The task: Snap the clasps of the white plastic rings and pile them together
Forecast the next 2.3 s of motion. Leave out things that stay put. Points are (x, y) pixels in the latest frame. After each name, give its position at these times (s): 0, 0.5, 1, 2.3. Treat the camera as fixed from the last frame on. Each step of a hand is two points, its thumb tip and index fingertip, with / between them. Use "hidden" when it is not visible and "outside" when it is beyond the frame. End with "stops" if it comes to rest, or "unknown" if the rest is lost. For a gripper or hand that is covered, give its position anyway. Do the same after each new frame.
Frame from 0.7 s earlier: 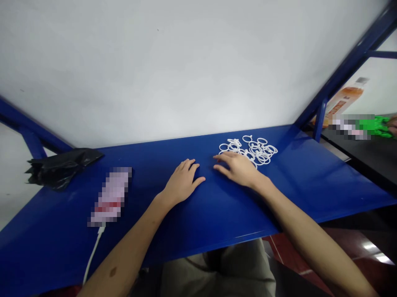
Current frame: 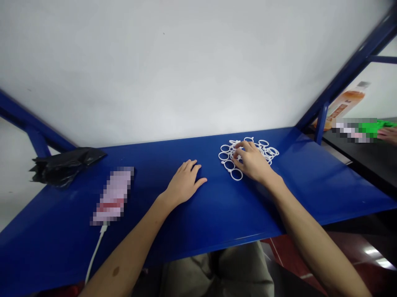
white plastic ring: (237, 157) (209, 172) stops
left hand: (205, 178)/(200, 166) (204, 178)/(201, 163) (212, 182)/(209, 174) (209, 178)/(207, 177)
right hand: (234, 158)/(234, 159) (211, 181)/(210, 175) (234, 166)/(231, 167) (228, 174)/(225, 174)

